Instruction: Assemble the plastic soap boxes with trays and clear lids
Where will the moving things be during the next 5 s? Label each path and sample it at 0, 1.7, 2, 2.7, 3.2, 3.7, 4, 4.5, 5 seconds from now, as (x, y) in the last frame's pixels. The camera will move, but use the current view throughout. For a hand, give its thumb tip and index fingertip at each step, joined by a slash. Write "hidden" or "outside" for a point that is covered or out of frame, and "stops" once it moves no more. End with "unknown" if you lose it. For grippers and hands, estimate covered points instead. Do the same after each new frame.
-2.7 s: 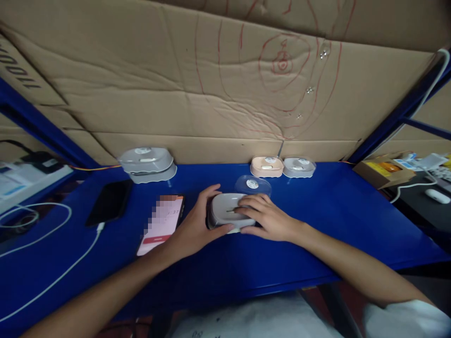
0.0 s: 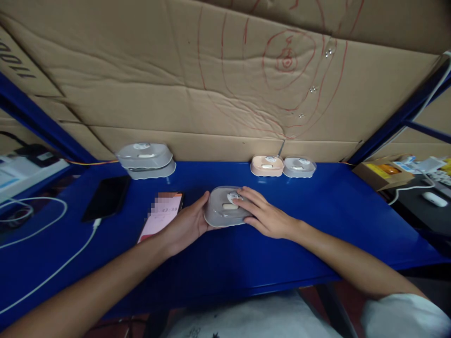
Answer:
grey soap box shell: (225, 209) (302, 167) stops
pink soap box shell: (267, 168) (240, 169) (231, 168) (240, 219) (241, 202) (248, 191) (234, 207) (233, 215) (227, 215)
grey soap box shell: (300, 170) (274, 169) stops
clear lid with sticker: (228, 204) (302, 162) stops
clear lid with sticker: (268, 161) (241, 162) (232, 161) (250, 186) (254, 182) (254, 182) (254, 182) (254, 182) (253, 188)
clear lid with sticker: (300, 163) (275, 162) stops
cream soap tray: hidden hidden hidden (240, 221) (234, 226) (234, 232) (223, 223) (231, 219) (227, 214)
left hand: (213, 191)/(228, 194) (231, 224)/(237, 219) (228, 218)/(235, 209) (231, 243)/(228, 199) (235, 244)/(223, 188) (224, 217)/(218, 190) (217, 200)/(219, 195) (222, 201)/(229, 198) (215, 197)/(225, 197)
right hand: (245, 223)/(232, 202) (301, 171)/(298, 155) (234, 179)/(232, 159) (257, 196)/(251, 186) (248, 219)/(241, 206) (257, 211)/(248, 196) (243, 231)/(233, 207) (238, 242)/(223, 229) (250, 201)/(250, 184)

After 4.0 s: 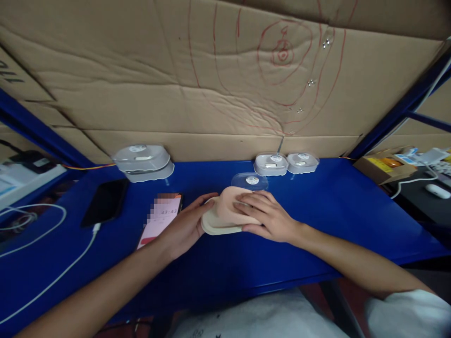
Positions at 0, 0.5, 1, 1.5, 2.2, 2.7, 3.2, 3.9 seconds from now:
pink soap box shell: (233, 207) (232, 215) (225, 215) (228, 218) (227, 215) (240, 214) (319, 185) (333, 177)
clear lid with sticker: (250, 182) (250, 182) (252, 188) (228, 211) (230, 209) (240, 206) (319, 180) (334, 173)
cream soap tray: (223, 223) (231, 220) (227, 214) (232, 217) (231, 214) (242, 213) hidden hidden
left hand: (216, 201)/(218, 195) (221, 201)/(228, 198) (213, 198)/(224, 197) (218, 200)/(228, 196) (218, 197)/(228, 195) (222, 200)/(229, 197) (230, 219)/(236, 217) (233, 226)/(238, 224)
right hand: (243, 232)/(232, 208) (238, 242)/(223, 230) (249, 200)/(250, 183) (243, 229)/(235, 201) (237, 236)/(227, 209) (248, 230)/(236, 205) (331, 191)/(319, 177) (334, 183)/(337, 168)

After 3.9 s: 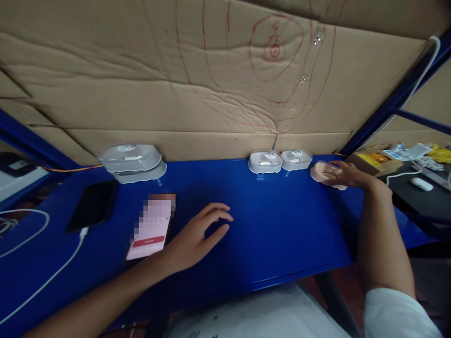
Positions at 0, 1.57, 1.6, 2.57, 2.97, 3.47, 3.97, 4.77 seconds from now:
grey soap box shell: (296, 162) (296, 162) (296, 162) (296, 162) (271, 164) (258, 165) stops
pink soap box shell: (326, 174) (232, 215) (231, 216) (286, 171) (297, 162) (290, 163) stops
grey soap box shell: (265, 164) (265, 164) (265, 164) (265, 164) (238, 168) (219, 174) (237, 212) (227, 218)
clear lid with sticker: (296, 156) (296, 156) (296, 156) (296, 156) (271, 157) (258, 159) stops
clear lid with sticker: (327, 169) (232, 209) (232, 209) (286, 166) (297, 156) (290, 157) stops
clear lid with sticker: (266, 158) (266, 158) (266, 158) (266, 158) (239, 161) (221, 167) (237, 185) (233, 183)
cream soap tray: hidden hidden hidden hidden hidden hidden (237, 212) (230, 233)
left hand: (228, 225)/(234, 223) (230, 234)/(231, 201) (230, 234)/(231, 201) (227, 236)/(234, 223) (227, 236)/(235, 224) (222, 221)/(226, 198) (225, 228)/(222, 196) (227, 242)/(225, 195)
right hand: (327, 180)/(330, 164) (245, 229)/(230, 204) (245, 229)/(230, 204) unknown

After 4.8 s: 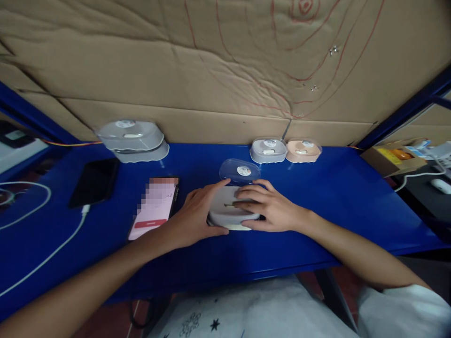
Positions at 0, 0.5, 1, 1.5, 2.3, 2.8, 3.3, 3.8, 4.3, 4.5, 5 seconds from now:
grey soap box shell: (268, 153) (268, 153) (268, 153) (268, 153) (268, 153) (268, 153) (268, 153) (268, 153) (268, 153) (268, 153) (227, 153)
pink soap box shell: (303, 153) (303, 153) (303, 153) (303, 153) (303, 153) (303, 153) (303, 153) (303, 153) (303, 153) (303, 153) (266, 151)
grey soap box shell: (231, 207) (250, 165) (228, 192) (235, 202) (227, 193) (230, 197) (235, 202) (284, 189) (340, 161) (329, 155) (300, 151)
clear lid with sticker: (268, 146) (268, 146) (268, 146) (268, 146) (268, 146) (268, 146) (268, 146) (268, 146) (268, 146) (268, 146) (228, 146)
clear lid with sticker: (304, 146) (304, 146) (304, 146) (304, 146) (304, 146) (304, 146) (304, 146) (304, 146) (304, 146) (304, 146) (267, 144)
clear lid with sticker: (240, 171) (240, 171) (240, 171) (239, 171) (239, 172) (232, 190) (237, 195) (286, 183) (342, 155) (331, 149) (300, 144)
cream soap tray: (234, 222) (233, 201) (219, 197) (234, 200) (228, 192) (231, 196) (235, 201) (284, 189) hidden hidden hidden
left hand: (230, 230)/(230, 182) (233, 217)/(213, 165) (230, 207)/(207, 164) (233, 219)/(230, 189) (228, 202)/(212, 167) (231, 212)/(215, 164) (233, 216)/(225, 175) (232, 211)/(228, 182) (232, 210)/(229, 185) (232, 211)/(229, 185) (232, 213)/(231, 188)
right hand: (242, 227)/(234, 210) (270, 169)/(251, 177) (245, 219)/(230, 193) (250, 189)/(244, 171) (254, 192)/(245, 169) (247, 214)/(235, 186) (247, 220)/(237, 193) (297, 205)/(288, 182) (354, 165)/(350, 152) (340, 160)/(338, 147) (283, 155)/(284, 135)

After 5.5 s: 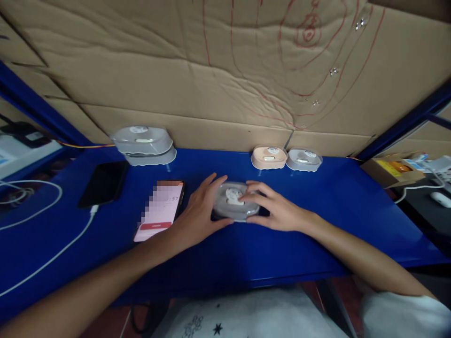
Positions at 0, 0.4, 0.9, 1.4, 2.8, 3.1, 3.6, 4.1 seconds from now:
grey soap box shell: (236, 205) (239, 212) (236, 206) (276, 160) (234, 202) (234, 201) (274, 205) (307, 191)
clear lid with sticker: (236, 198) (247, 178) stops
cream soap tray: (236, 207) (238, 212) (235, 222) (233, 196) (223, 204) (223, 203) (275, 203) (307, 191)
left hand: (232, 219)/(226, 178) (234, 229)/(229, 183) (235, 229)/(229, 182) (223, 194)/(213, 171) (234, 215)/(222, 177) (230, 211)/(217, 177) (239, 213)/(240, 179) (240, 219)/(245, 187)
right hand: (249, 220)/(238, 201) (259, 192)/(251, 180) (248, 221)/(238, 209) (295, 158)/(276, 158) (238, 240)/(231, 204) (239, 237)/(232, 199) (292, 217)/(277, 209) (318, 207)/(307, 196)

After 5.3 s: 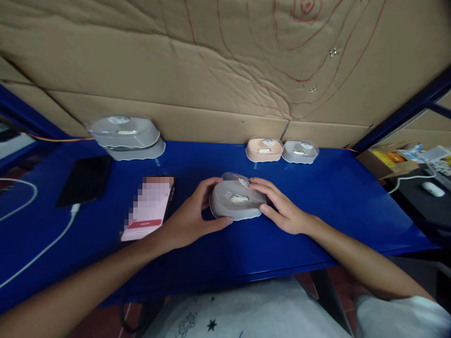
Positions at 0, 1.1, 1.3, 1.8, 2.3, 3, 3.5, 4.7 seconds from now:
grey soap box shell: (237, 202) (246, 201) (283, 193) (330, 159) (313, 154) stops
pink soap box shell: (264, 152) (264, 152) (264, 152) (264, 152) (264, 152) (244, 207) (233, 199) (228, 198)
grey soap box shell: (300, 154) (300, 154) (300, 154) (300, 154) (272, 153) (277, 153) stops
clear lid with sticker: (240, 191) (247, 194) (284, 186) (330, 153) (314, 147) stops
clear lid with sticker: (265, 146) (265, 146) (265, 146) (265, 146) (265, 146) (250, 185) (254, 171) (254, 171)
clear lid with sticker: (301, 147) (301, 147) (301, 147) (301, 147) (273, 145) (277, 146) stops
cream soap tray: (237, 200) (249, 199) (284, 192) hidden hidden hidden hidden hidden
cream soap tray: hidden hidden hidden hidden hidden (244, 207) (235, 212) (215, 218)
left hand: (232, 218)/(225, 184) (233, 220)/(229, 181) (231, 217)/(234, 187) (230, 218)/(237, 204) (229, 219)/(237, 206) (230, 222)/(229, 182) (231, 213)/(223, 176) (216, 191)/(214, 180)
right hand: (260, 210)/(248, 186) (262, 216)/(251, 195) (295, 209)/(289, 189) (340, 166)/(336, 154) (273, 153)/(270, 138) (257, 200)/(250, 180) (248, 219)/(238, 199) (244, 221)/(232, 192)

